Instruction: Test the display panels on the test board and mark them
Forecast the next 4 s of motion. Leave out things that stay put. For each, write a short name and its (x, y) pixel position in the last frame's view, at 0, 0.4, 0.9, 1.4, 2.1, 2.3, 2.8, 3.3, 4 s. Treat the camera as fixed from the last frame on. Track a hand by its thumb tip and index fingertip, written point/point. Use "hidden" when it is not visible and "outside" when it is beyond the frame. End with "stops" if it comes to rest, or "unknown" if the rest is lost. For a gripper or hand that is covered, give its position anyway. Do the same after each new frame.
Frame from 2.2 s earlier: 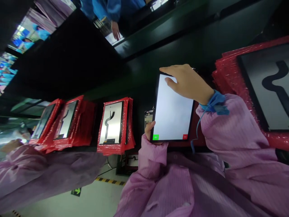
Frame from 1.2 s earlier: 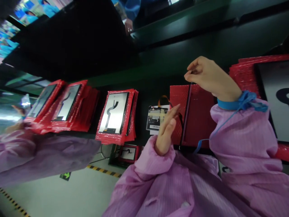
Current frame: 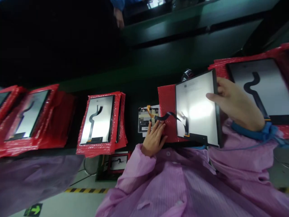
display panel with black flex cable: (198, 109) (182, 110) (181, 111) (181, 111) (181, 111) (181, 111) (181, 111) (177, 112) (166, 113)
red bubble-wrap sleeve: (178, 113) (178, 113) (178, 113) (178, 113) (178, 113) (178, 113) (178, 113) (175, 114) (165, 110)
orange test ribbon cable: (149, 111) (149, 111) (154, 110) (159, 110) (160, 109) (160, 109) (150, 108) (150, 96) (150, 96)
left hand: (166, 136)/(166, 123) (165, 136)/(167, 124) (159, 107)/(160, 106) (159, 109)/(159, 112) (159, 109)/(159, 112) (159, 109)/(160, 112) (152, 104)/(154, 107) (177, 131)/(167, 115) (146, 126)/(144, 125)
right hand: (207, 95)/(203, 86) (192, 99)/(190, 94) (164, 110)/(164, 112) (163, 111)/(165, 112) (163, 112)/(164, 113) (163, 112)/(163, 114) (163, 108)/(165, 112) (176, 83)/(173, 85) (191, 66)/(185, 64)

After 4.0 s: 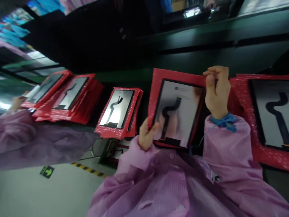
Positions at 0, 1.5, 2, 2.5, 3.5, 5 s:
display panel with black flex cable: (177, 114) (121, 111) (118, 111) stops
red bubble-wrap sleeve: (177, 111) (120, 113) (118, 112) stops
display panel with black flex cable: (274, 113) (274, 113) (274, 113) (274, 113) (270, 136) (192, 120)
red bubble-wrap sleeve: (270, 116) (270, 116) (270, 116) (270, 116) (265, 138) (191, 122)
left hand: (156, 122)/(155, 121) (102, 117)/(105, 121) unknown
right hand: (210, 76)/(205, 73) (114, 132)/(129, 115) (200, 88)/(204, 75) (202, 88)/(207, 76) (224, 155)/(216, 151) (218, 130)/(222, 118)

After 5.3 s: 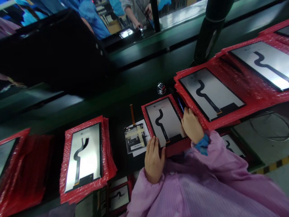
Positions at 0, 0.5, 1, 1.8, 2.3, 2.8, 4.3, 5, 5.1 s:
blue marker pen: (181, 106) (186, 145) (188, 130) (183, 134) (251, 93) (238, 131) (183, 103) stops
small blue pen cap: hidden (175, 156) (161, 153) (163, 149) (162, 150) (173, 157) hidden hidden hidden
left hand: (163, 147)/(159, 137) (178, 159)/(178, 164) (161, 155)/(163, 155) (164, 150)/(164, 149) (163, 150)/(163, 150) (175, 157)/(177, 154) (134, 119)/(128, 111) (127, 112)/(120, 105) (129, 113)/(122, 105)
right hand: (185, 117)/(181, 113) (175, 149)/(177, 157) (182, 129)/(182, 131) (173, 131)/(180, 138) (227, 93)/(236, 100) (214, 131)/(212, 136) (160, 125)/(158, 108) (158, 128)/(155, 112) (158, 128)/(154, 112)

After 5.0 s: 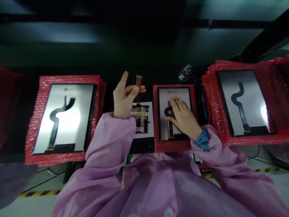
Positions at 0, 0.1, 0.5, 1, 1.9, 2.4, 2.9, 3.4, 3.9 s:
orange test ribbon cable: (138, 87) (139, 89) (147, 97) (148, 101) (150, 105) (152, 109) stops
left hand: (138, 87)/(131, 72) (140, 88)/(133, 74) (150, 97)/(149, 100) (150, 100)/(150, 104) (152, 105)/(153, 107) (153, 108)/(154, 112) stops
right hand: (165, 119)/(169, 99) (165, 118)/(168, 99) (169, 113)/(177, 92) (167, 118)/(170, 98) (165, 105)/(164, 116) (159, 112)/(162, 117) stops

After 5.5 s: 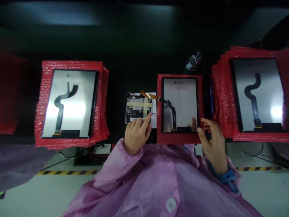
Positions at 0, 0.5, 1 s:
left hand: (150, 124)/(151, 114) (153, 126)/(154, 115) (165, 123)/(164, 119)
right hand: (199, 128)/(200, 120) (196, 131)/(199, 120) (212, 143)/(211, 123)

